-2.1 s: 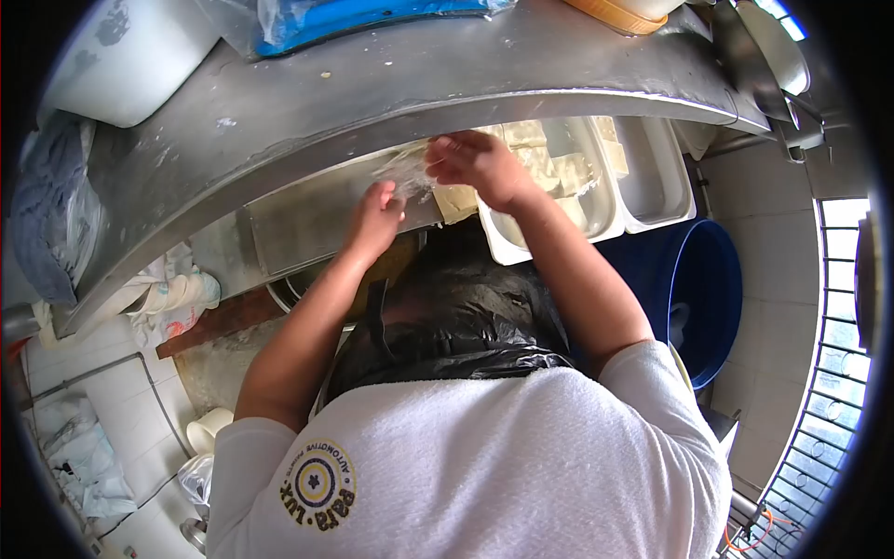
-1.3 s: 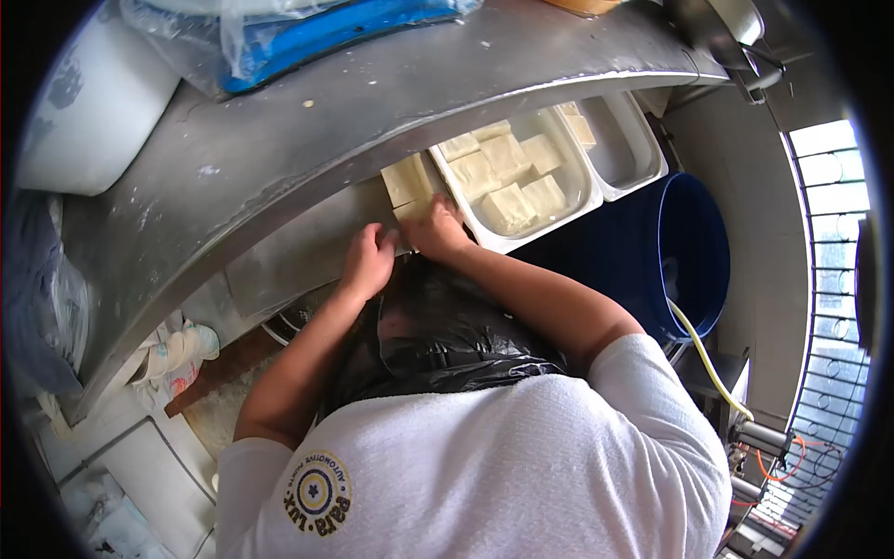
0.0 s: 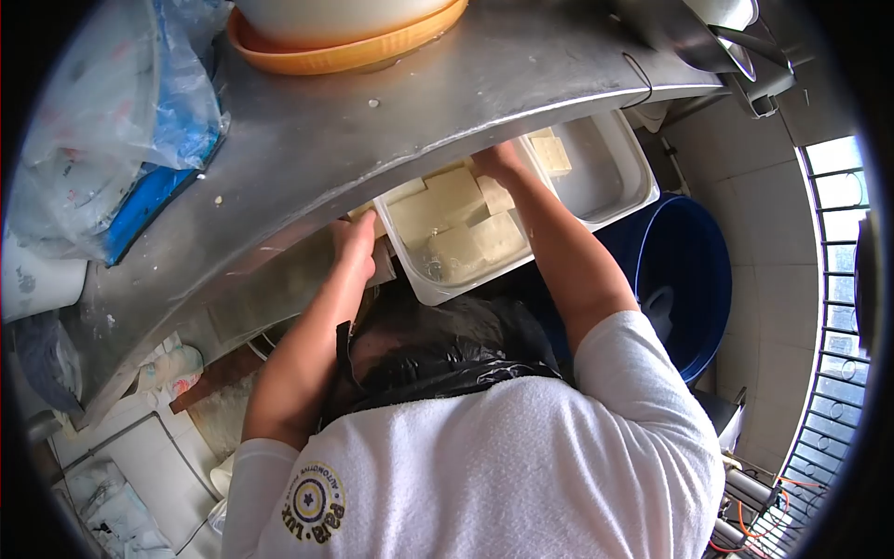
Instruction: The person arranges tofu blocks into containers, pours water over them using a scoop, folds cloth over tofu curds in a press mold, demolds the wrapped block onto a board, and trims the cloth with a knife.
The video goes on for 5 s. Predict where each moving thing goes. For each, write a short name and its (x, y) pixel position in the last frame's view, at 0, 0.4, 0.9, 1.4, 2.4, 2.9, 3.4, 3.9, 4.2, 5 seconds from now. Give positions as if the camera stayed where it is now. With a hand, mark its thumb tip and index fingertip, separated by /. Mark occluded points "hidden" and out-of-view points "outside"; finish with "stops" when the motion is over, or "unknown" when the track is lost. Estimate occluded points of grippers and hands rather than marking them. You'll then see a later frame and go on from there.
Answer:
tofu block: (366, 218) (374, 226) (327, 245) (406, 244) (478, 240) (454, 247) hidden hidden hidden hidden
left hand: (371, 203)/(357, 211) (373, 205)/(363, 204) (321, 228)/(333, 223) (381, 241)/(394, 223) (302, 294)/(313, 295) (317, 308)/(327, 307) (312, 265)/(331, 274) (191, 260)/(193, 255) (189, 270)/(192, 266) (187, 279)/(193, 274)
right hand: (462, 139)/(476, 121) (500, 207)/(512, 211) (484, 209)/(495, 189) (440, 213)/(438, 187) (512, 225)/(503, 208) (483, 255)/(483, 224) (404, 197)/(407, 203) (349, 252)/(345, 231) stops

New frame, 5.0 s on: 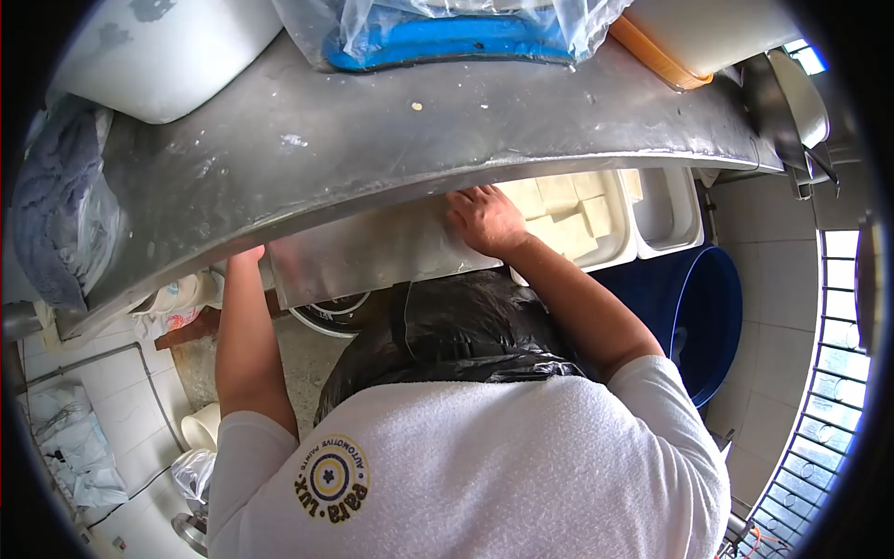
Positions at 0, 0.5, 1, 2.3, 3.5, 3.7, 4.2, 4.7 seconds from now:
tofu block: hidden hidden hidden hidden hidden hidden (393, 212) (612, 170)
left hand: (239, 200)/(245, 197) (237, 206)/(245, 202) (293, 180)/(313, 169) (282, 222)/(293, 214) (307, 171)/(311, 173) (320, 179)/(321, 177) (371, 187)/(383, 182) (366, 157)/(340, 161)
right hand: (453, 216)/(453, 196) (454, 218)/(455, 199) (379, 199)/(374, 166) (526, 126)/(529, 112) (554, 128)/(558, 120) (553, 130)/(557, 122) (476, 178)/(482, 161) (622, 164)/(618, 154)

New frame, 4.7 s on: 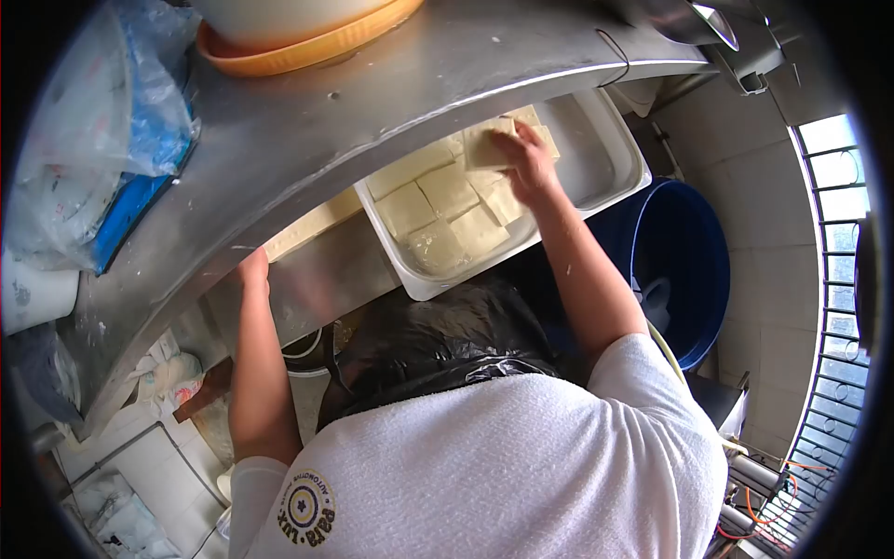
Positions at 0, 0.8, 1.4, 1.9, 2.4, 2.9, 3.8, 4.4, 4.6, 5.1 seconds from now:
tofu block: (285, 242) (297, 250) (330, 221) hidden hidden hidden hidden hidden hidden hidden
left hand: (256, 222)/(242, 229) (277, 226)/(277, 225) (285, 201)/(303, 187) (330, 194)/(308, 200) (313, 208)/(306, 203) (277, 185)/(292, 170) (321, 300)/(321, 296) (225, 249)/(220, 237) (209, 267)/(203, 251) (214, 284)/(206, 260)
right hand: (494, 133)/(493, 122) (378, 163)/(381, 145) (328, 189)/(337, 176) (430, 124)/(433, 114) (432, 122)/(432, 111) (350, 135)/(348, 121) (451, 183)/(465, 186) (364, 266)/(360, 245) (365, 272)/(358, 250) (338, 265)/(332, 241)

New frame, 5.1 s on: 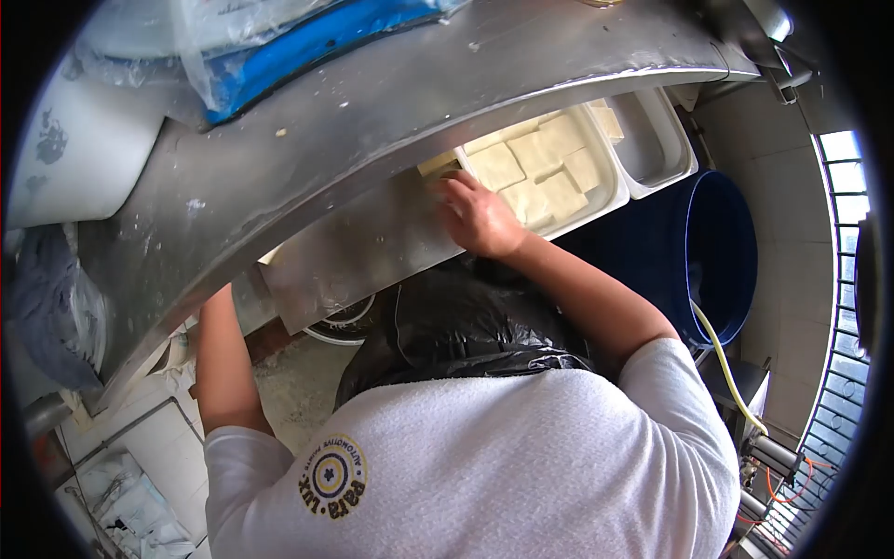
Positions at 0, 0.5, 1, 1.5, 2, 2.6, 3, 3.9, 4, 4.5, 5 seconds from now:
tofu block: hidden hidden hidden hidden (305, 240) (548, 176) (595, 169) (620, 161) stops
tofu block: hidden hidden hidden hidden hidden hidden hidden hidden (323, 225) (450, 180) (590, 155)
left hand: (266, 238)/(256, 213) (341, 171)/(341, 156) unknown
right hand: (441, 210)/(435, 185) (471, 109)/(465, 96) (510, 86)/(514, 76) (500, 162)/(512, 141) (489, 225)/(486, 198) (554, 156)/(534, 155) (604, 152)/(587, 151) (613, 154)/(611, 157) (620, 143)/(627, 139) (452, 168)/(452, 143) (613, 142)/(588, 138)

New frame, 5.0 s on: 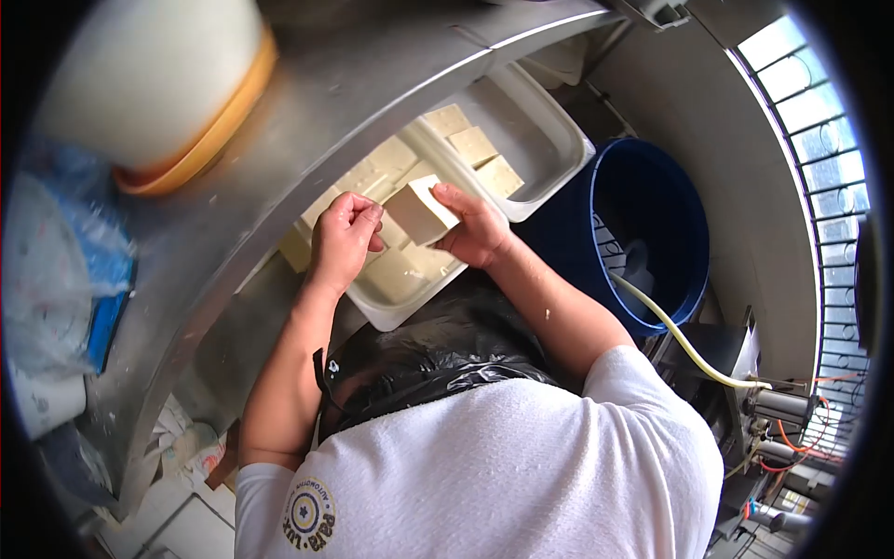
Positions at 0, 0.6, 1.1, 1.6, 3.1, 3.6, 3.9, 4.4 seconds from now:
tofu block: (422, 210) (496, 139) stops
tofu block: hidden hidden hidden (265, 306) (276, 278) (350, 260) (413, 147) hidden
left hand: (378, 205)/(381, 209) (309, 242)/(310, 245) (229, 256)/(215, 248) (255, 291)/(253, 270) (270, 264)/(260, 240) (295, 247)/(295, 257) (284, 308)/(251, 287) (288, 347)/(243, 313)
right hand: (440, 186)/(419, 190) (495, 131)/(502, 124) (487, 128)/(495, 111) (337, 250)/(330, 225) (347, 163)/(355, 129) (347, 235)/(345, 223) (409, 118)/(411, 108) (367, 109)/(371, 99)

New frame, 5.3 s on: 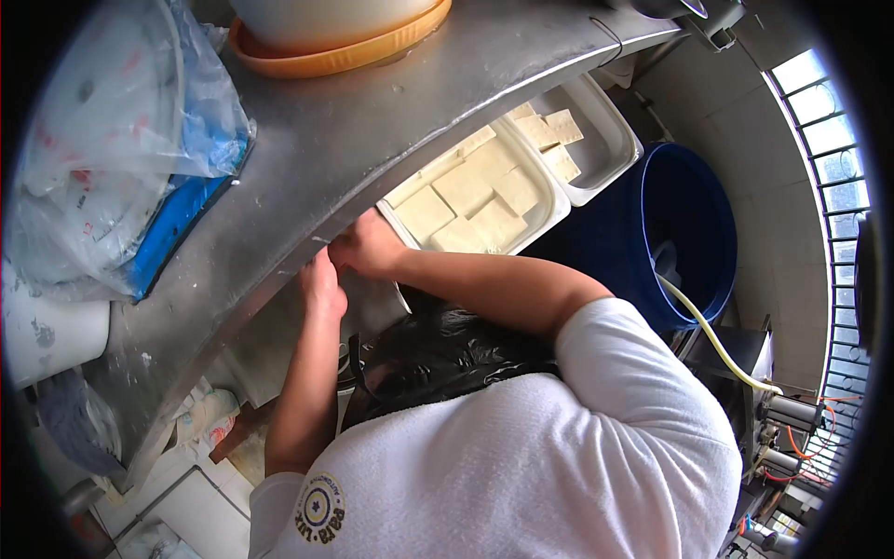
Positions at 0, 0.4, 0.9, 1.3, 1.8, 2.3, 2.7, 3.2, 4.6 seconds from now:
tofu block: (401, 214) (414, 213) (412, 205) (419, 199) (424, 193) stops
tofu block: hidden hidden hidden (355, 252) (471, 190) (453, 177) (434, 154) (411, 127) (411, 127)
left hand: (316, 230)/(325, 229) (307, 192)/(295, 185) (327, 216)/(314, 198) (364, 228)/(361, 217) (394, 180)/(389, 198) (416, 238)/(423, 253) (414, 233)/(422, 239) (391, 208)/(398, 211) (378, 212)/(365, 219)
right hand: (332, 244)/(341, 208) (423, 203)/(423, 187) (417, 205)/(427, 175) (427, 204)/(436, 169) (485, 171)/(481, 162) (450, 183)/(464, 159) (403, 193)/(413, 155) (442, 139)/(446, 109) (636, 254)/(641, 244)

